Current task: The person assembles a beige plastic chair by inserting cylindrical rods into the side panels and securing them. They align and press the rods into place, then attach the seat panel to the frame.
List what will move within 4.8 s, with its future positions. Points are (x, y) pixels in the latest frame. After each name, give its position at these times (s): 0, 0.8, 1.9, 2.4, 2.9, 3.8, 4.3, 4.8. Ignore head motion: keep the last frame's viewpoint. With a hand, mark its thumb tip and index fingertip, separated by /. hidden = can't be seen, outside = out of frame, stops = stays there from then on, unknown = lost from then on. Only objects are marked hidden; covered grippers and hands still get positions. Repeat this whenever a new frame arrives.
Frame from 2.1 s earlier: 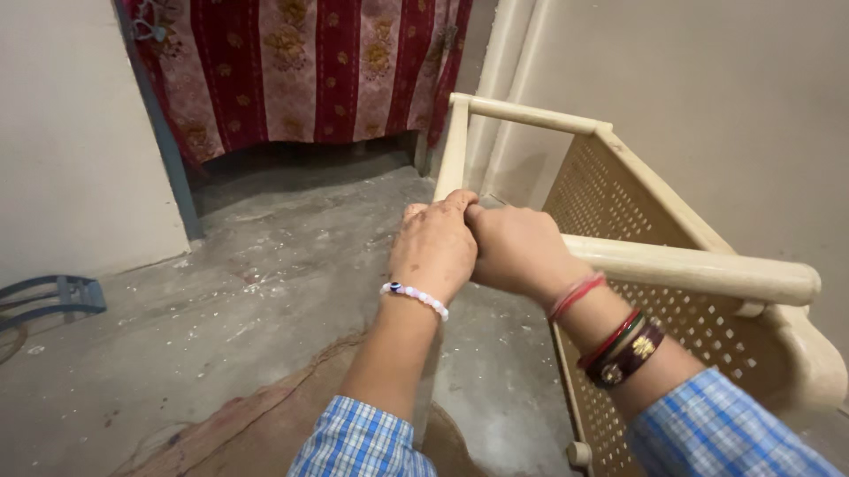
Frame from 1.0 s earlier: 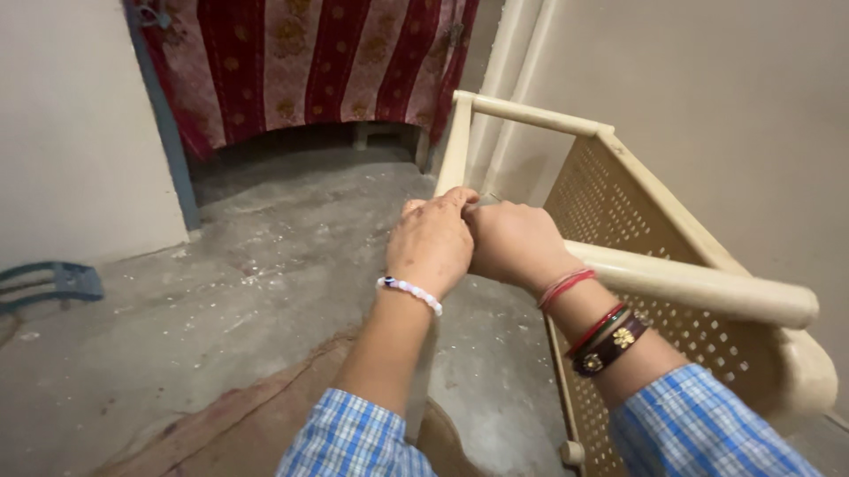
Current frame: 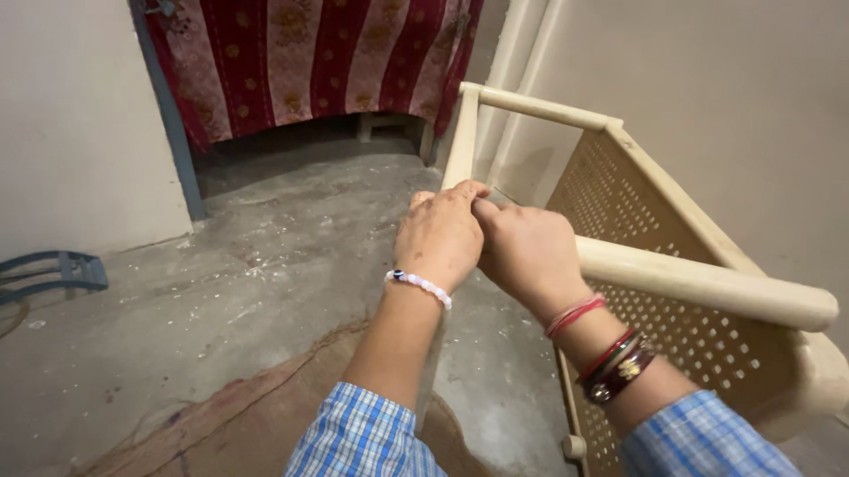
beige plastic rod: (657, 273) (659, 276) (654, 273) (650, 261) (654, 274) (627, 246) (631, 249) (582, 212)
solid ribbed beige plastic panel: (451, 212) (450, 213) (447, 215) (446, 212) (448, 215) (448, 217) (448, 217) (424, 257)
left hand: (465, 209)/(483, 191) (467, 211)/(482, 195) (469, 223)/(481, 202) (472, 219)/(482, 198) (475, 215)/(486, 202) (484, 213)/(485, 210) (482, 213)/(486, 207) (519, 273)/(515, 233)
right hand: (481, 234)/(480, 216) (475, 247)/(481, 213) (472, 263)/(486, 219) (496, 241)/(496, 216) (478, 274)/(481, 220) (509, 256)/(501, 209) (533, 262)/(525, 228) (528, 227)/(574, 176)

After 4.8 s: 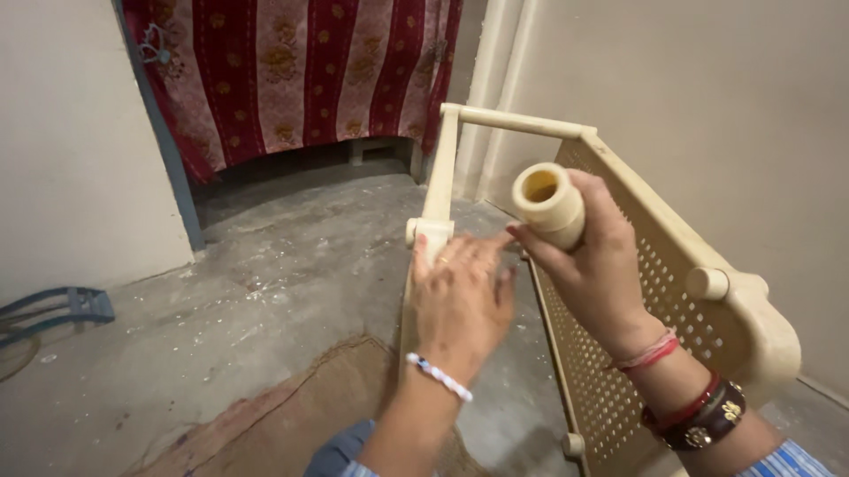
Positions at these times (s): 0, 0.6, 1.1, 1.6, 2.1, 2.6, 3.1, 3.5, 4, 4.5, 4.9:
beige plastic rod: (557, 212) (676, 338) (788, 397) (796, 461) outside outside outside outside outside stops
perforated beige plastic panel: (650, 285) (650, 285) (650, 285) (650, 285) (650, 285) (650, 285) (650, 285) (650, 285) (650, 285) (639, 311) (636, 312)
left hand: (508, 271)/(503, 235) (643, 435)/(608, 372) outside/(675, 447) outside outside outside outside outside (689, 466)/(675, 420) (668, 411)/(658, 358) (601, 355)/(605, 311)
right hand: (510, 228)/(547, 181) (672, 263)/(683, 249) (816, 348)/(833, 334) (779, 449)/(778, 437) (760, 469)/(775, 470) outside outside (719, 467)/(724, 454) (734, 417)/(741, 387) (717, 404)/(725, 389) (708, 405)/(721, 391)

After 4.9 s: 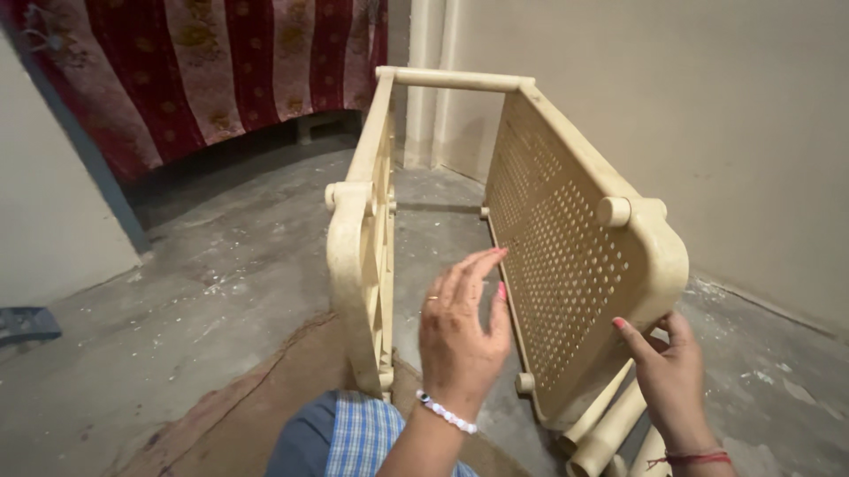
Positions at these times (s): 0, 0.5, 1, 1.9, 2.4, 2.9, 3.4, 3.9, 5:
perforated beige plastic panel: (568, 252) (564, 249) (547, 243) (513, 222) (489, 240) (503, 238) (501, 239) (494, 244) (501, 259)
solid ribbed beige plastic panel: (369, 245) (369, 245) (356, 215) (321, 232) (312, 229) (320, 224) (323, 222) (334, 211) (370, 189)
beige plastic rod: (456, 80) (456, 80) (446, 83) (455, 87) (446, 85) (454, 85) (463, 86) (485, 87) (547, 97)
left hand: (500, 289)/(498, 248) (430, 273)/(414, 235) (398, 262)/(342, 208) (529, 272)/(491, 198) (480, 302)/(474, 226) (492, 315)/(489, 237) (485, 324)/(505, 259) (454, 316)/(485, 255) (389, 260)/(375, 228)
right hand: (622, 324)/(634, 310) (613, 317)/(630, 303) (590, 305)/(609, 287) (480, 318)/(485, 292) (528, 251)/(521, 245) (500, 179)/(496, 179) (506, 180)/(502, 178) (508, 176)/(505, 173) (505, 174)/(510, 183)

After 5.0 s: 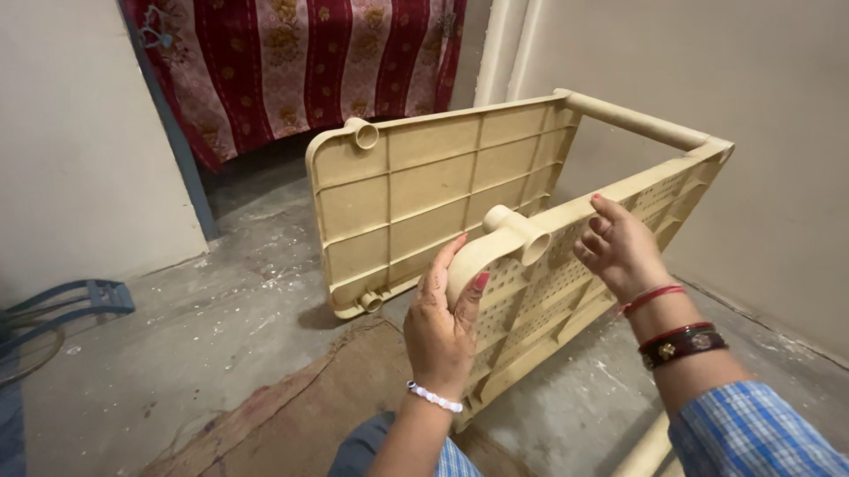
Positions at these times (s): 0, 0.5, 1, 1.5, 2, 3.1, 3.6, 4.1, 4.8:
perforated beige plastic panel: (564, 285) (545, 273) (507, 273) (498, 269) (511, 271) (517, 278) (510, 285) (496, 274) (482, 271)
solid ribbed beige plastic panel: (438, 199) (438, 176) (447, 159) (440, 160) (442, 163) (467, 161) (465, 170) (471, 156) (482, 155)
beige plastic rod: (637, 122) (639, 127) (651, 136) (642, 135) (637, 139) (681, 160) (680, 161) (687, 156) (684, 172)
left hand: (484, 273)/(464, 238) (433, 250)/(425, 214) (351, 217)/(359, 196) (344, 212)/(334, 189) (535, 244)/(523, 183) (475, 214)/(467, 192) (470, 243)/(442, 195) (452, 218)/(413, 173) (429, 192)/(379, 149)
right hand: (593, 197)/(597, 207) (576, 191)/(579, 198) (525, 189)/(535, 197) (577, 204)/(589, 193) (594, 201)/(595, 186) (589, 201)/(580, 198) (669, 210)/(663, 198) (673, 192)/(659, 187) (615, 204)/(609, 202)

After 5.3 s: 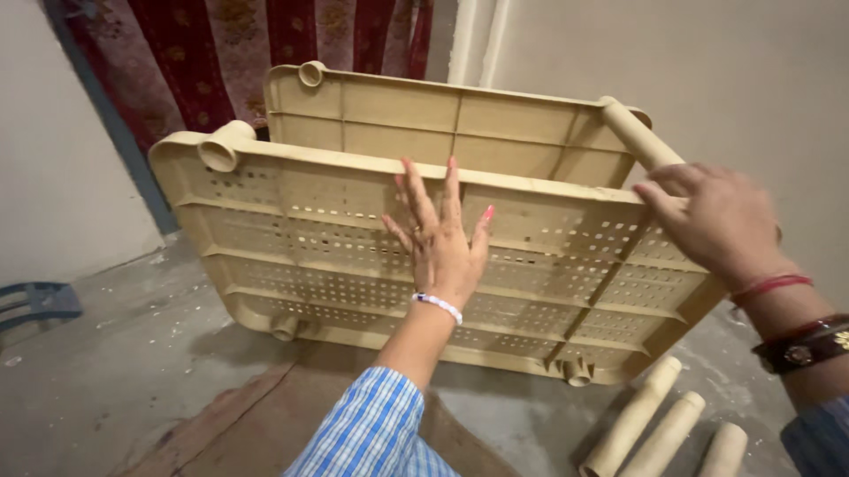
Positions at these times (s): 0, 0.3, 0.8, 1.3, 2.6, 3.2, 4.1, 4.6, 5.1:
perforated beige plastic panel: (431, 258) (421, 266) (416, 261) (443, 247) (467, 245) (472, 240) (434, 233) (421, 237) (412, 230)
solid ribbed beige plastic panel: (444, 139) (446, 146) (451, 139) (484, 131) (560, 124) (603, 132) (587, 212) (574, 218) (576, 221)
beige plastic rod: (646, 143) (656, 158) (660, 157) (672, 146) (694, 156) (700, 161) (632, 181) (613, 187) (601, 195)
left hand: (492, 217)/(452, 156) (513, 218)/(448, 171) (514, 217)/(434, 186) (512, 190)/(436, 153) (553, 200)/(505, 172) (551, 200)/(518, 170) (580, 308)/(522, 231) (561, 313)/(493, 241) (525, 311)/(474, 235)
right hand: (645, 199)/(655, 187) (700, 221)/(721, 196) (734, 239)/(733, 219) (742, 224)/(733, 207) (699, 218)/(713, 200) (652, 199)/(675, 191) (638, 214)/(639, 209) (730, 233)/(769, 222) (728, 256)/(738, 245)

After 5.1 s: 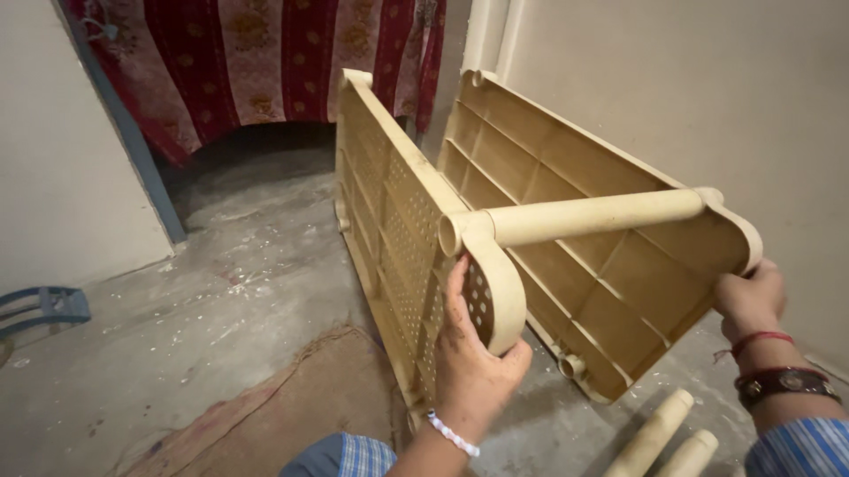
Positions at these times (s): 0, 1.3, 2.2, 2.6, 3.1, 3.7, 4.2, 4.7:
perforated beige plastic panel: (405, 245) (352, 254) stops
solid ribbed beige plastic panel: (570, 238) (571, 286) (588, 303) (591, 297) (586, 291) (585, 284) (590, 291) (587, 285)
beige plastic rod: (594, 215) (490, 229) (472, 223) stops
left hand: (516, 333)/(465, 254) (336, 295)/(284, 227) (591, 239)/(598, 224) (586, 262)/(609, 240) (595, 259)/(606, 238) (592, 258)/(613, 235) (609, 237)/(623, 224) (592, 256)/(611, 235)
right hand: (722, 277)/(731, 267) (639, 316)/(698, 286) (640, 267)/(639, 223) (643, 280)/(651, 229) (650, 276)/(646, 223) (645, 271)/(639, 219) (648, 269)/(643, 220) (645, 272)/(635, 219)

